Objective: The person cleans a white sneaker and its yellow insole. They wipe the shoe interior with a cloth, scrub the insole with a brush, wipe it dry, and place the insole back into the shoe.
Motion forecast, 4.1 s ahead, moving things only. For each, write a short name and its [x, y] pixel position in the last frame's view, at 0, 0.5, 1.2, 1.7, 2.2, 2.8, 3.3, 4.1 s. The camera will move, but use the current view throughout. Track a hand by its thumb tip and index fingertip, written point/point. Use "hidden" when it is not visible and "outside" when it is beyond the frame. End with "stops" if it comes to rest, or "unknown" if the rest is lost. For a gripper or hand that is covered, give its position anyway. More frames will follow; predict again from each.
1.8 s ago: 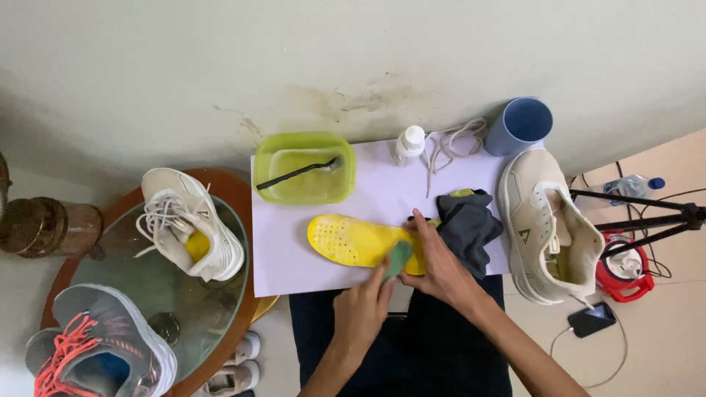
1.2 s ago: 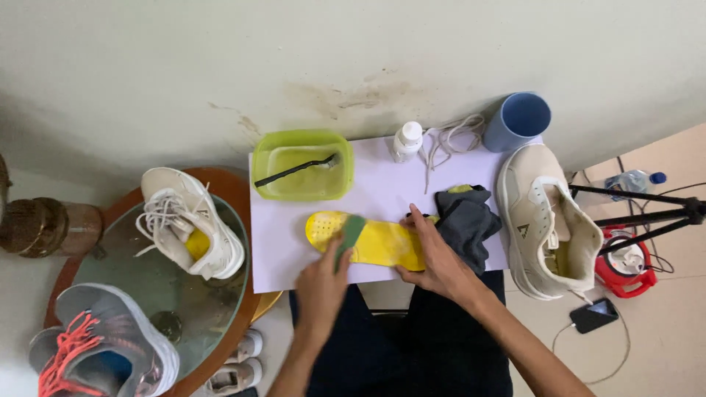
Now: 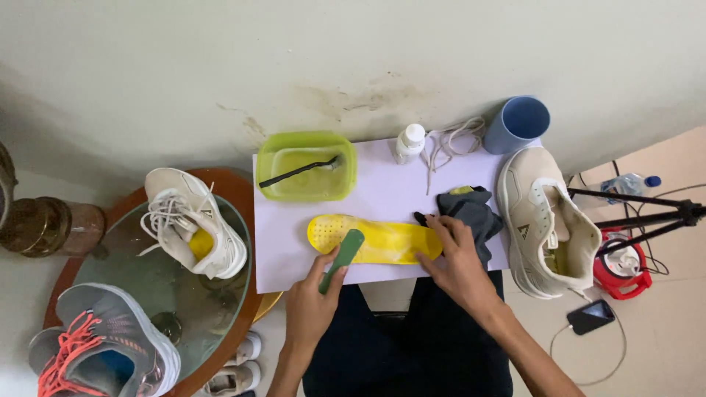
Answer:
yellow insole: [374, 240] [339, 231] [336, 236] [334, 244] [336, 244] [362, 244] [385, 255] [376, 254]
green scrub brush: [343, 258] [380, 245] [379, 252] [363, 255] [368, 249] [333, 231] [302, 225] [312, 249]
left hand: [346, 271]/[339, 250] [381, 258]/[373, 239] [378, 263]/[377, 252] [355, 267]/[357, 257] [363, 262]/[365, 249] [331, 239]/[330, 219] [296, 243]/[295, 222] [314, 259]/[307, 243]
right hand: [419, 254]/[428, 216] [403, 235]/[400, 223] [405, 239]/[401, 231] [400, 241]/[401, 242] [403, 238]/[402, 239] [401, 216]/[401, 206] [354, 212]/[336, 208] [355, 268]/[359, 237]

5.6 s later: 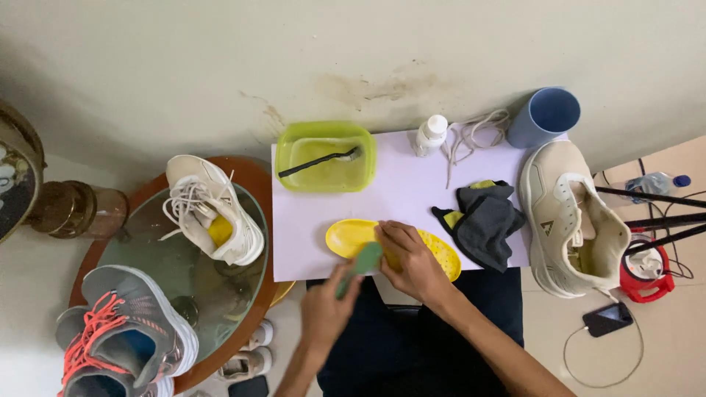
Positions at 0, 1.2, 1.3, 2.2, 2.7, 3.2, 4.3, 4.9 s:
green scrub brush: [362, 266] [353, 242] [336, 232] [338, 227] [338, 224] [336, 237] [341, 262] [329, 252]
left hand: [359, 278]/[355, 260] [353, 256]/[346, 232] [339, 245]/[330, 232] [336, 239]/[333, 223] [339, 239]/[330, 222] [341, 247]/[332, 236] [341, 275]/[337, 259] [332, 263]/[327, 247]
right hand: [378, 257]/[376, 227] [381, 255]/[378, 227] [380, 254]/[378, 227] [380, 253]/[377, 235] [379, 253]/[377, 227] [381, 252]/[376, 228] [379, 252]/[382, 238] [371, 274]/[382, 240]

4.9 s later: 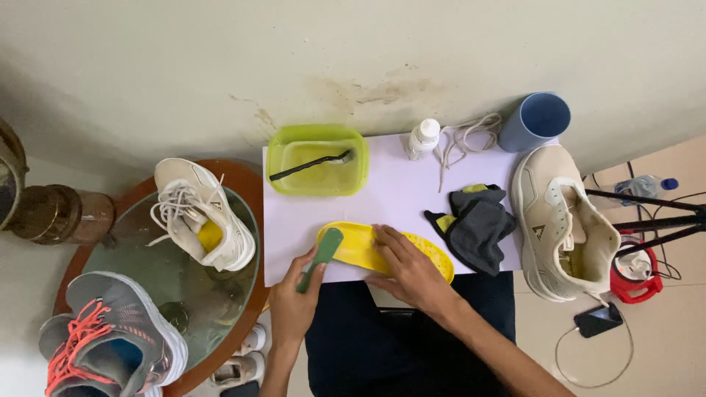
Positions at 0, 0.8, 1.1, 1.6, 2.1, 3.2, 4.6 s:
yellow insole: [386, 250] [376, 245] [381, 246] [380, 252] [381, 251] [367, 237] [369, 233]
green scrub brush: [321, 257] [339, 237] [333, 218] [368, 245] [350, 234] [381, 249] [402, 256]
left hand: [324, 268]/[319, 253] [342, 250]/[331, 235] [333, 228]/[323, 218] [369, 255]/[363, 243] [353, 245]/[343, 231] [381, 266]/[370, 244] [399, 273]/[393, 249]
right hand: [364, 279]/[375, 245] [376, 234]/[387, 227] [380, 232]/[384, 231] [384, 241]/[385, 236] [401, 260]/[399, 234] [417, 273]/[415, 267] [423, 274]/[422, 270]

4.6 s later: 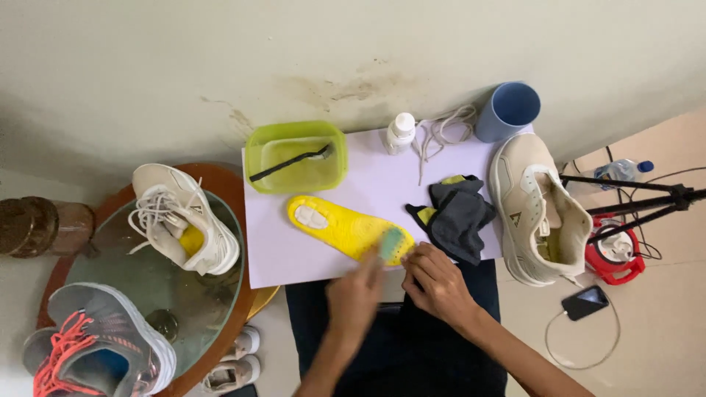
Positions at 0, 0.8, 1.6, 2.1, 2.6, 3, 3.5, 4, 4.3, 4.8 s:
yellow insole: [350, 229] [349, 229] [350, 232] [348, 230] [345, 233] [340, 228] [368, 229] [434, 186] [489, 160] [488, 163]
green scrub brush: [385, 250] [384, 256] [318, 237] [371, 264] [290, 179] [282, 177] stops
dark gray and yellow-green cloth: [457, 217] [457, 217] [457, 217] [457, 217] [457, 217] [457, 217] [457, 217] [457, 217] [461, 234] [426, 234]
left hand: [382, 268]/[375, 244] [377, 271]/[374, 250] [323, 256]/[306, 236] [369, 276]/[367, 257] [292, 185]/[284, 174] [289, 189]/[272, 167] [293, 186]/[264, 170] [376, 230]/[376, 223] [446, 204]/[440, 191] [365, 195]/[369, 184]
right hand: [405, 267]/[403, 263] [403, 262]/[407, 269] [400, 262]/[407, 270] [404, 259]/[408, 268] [376, 251]/[378, 222] [353, 258]/[356, 212] [382, 245]/[386, 222] [443, 203]/[445, 195] [488, 194]/[494, 185] [486, 196]/[491, 189]

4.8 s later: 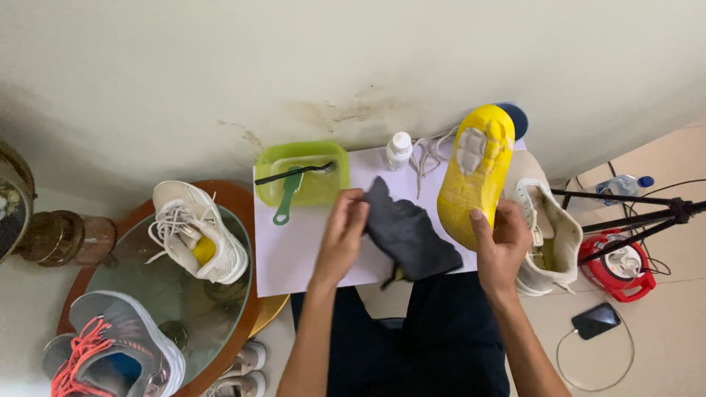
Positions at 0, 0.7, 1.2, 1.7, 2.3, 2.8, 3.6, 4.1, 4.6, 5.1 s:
yellow insole: [477, 176] [429, 190] [439, 187] [409, 218] [415, 219] [345, 286] [358, 292] [381, 247] [386, 244] [392, 242]
dark gray and yellow-green cloth: [406, 233] [354, 226] [327, 231] [348, 245] [359, 241] [366, 234] [382, 235] [376, 229] [369, 233] [371, 234]
left hand: [363, 206]/[367, 196] [314, 210]/[321, 202] [377, 242]/[380, 237] [344, 260]/[344, 242] [347, 218]/[350, 213] [338, 241]/[348, 229] [384, 230]/[387, 201] [346, 231]/[359, 225] [329, 211]/[331, 211] [345, 244]/[347, 240]
right hand: [476, 208]/[480, 201] [434, 218]/[434, 212] [442, 215]/[444, 207] [422, 229]/[414, 220] [431, 238]/[425, 241] [365, 291]/[360, 284] [371, 306]/[364, 293] [387, 262]/[380, 255] [399, 257]/[392, 243] [410, 235]/[409, 215]

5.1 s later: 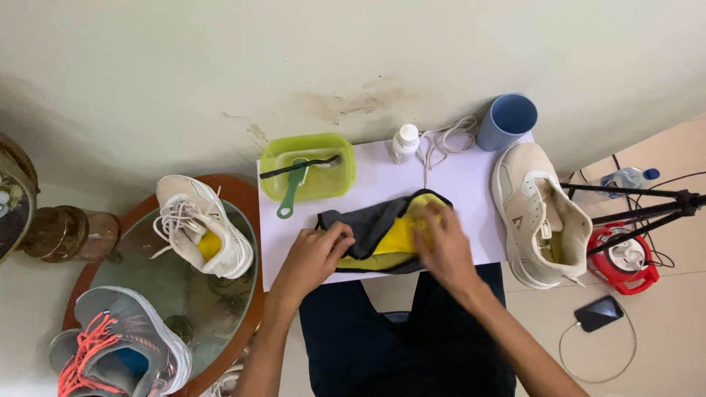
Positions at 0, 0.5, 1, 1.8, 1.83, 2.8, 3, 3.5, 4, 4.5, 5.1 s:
left hand: [351, 240]/[353, 236] [363, 247]/[358, 246] [357, 246]/[361, 235] [390, 240]/[388, 243] [389, 241]/[388, 243] [364, 253]/[359, 255] [352, 251]/[350, 254] [390, 259]/[381, 229] [373, 243]/[357, 212] [357, 243]/[333, 214] [352, 241]/[329, 216]
right hand: [416, 231]/[415, 211] [466, 191]/[468, 187] [456, 210]/[460, 201] [405, 238]/[406, 235] [405, 239]/[405, 234] [396, 242]/[413, 253] [409, 237]/[419, 238] [389, 253]/[375, 220] [400, 272]/[386, 244] [375, 256]/[372, 216] [403, 237]/[400, 202]

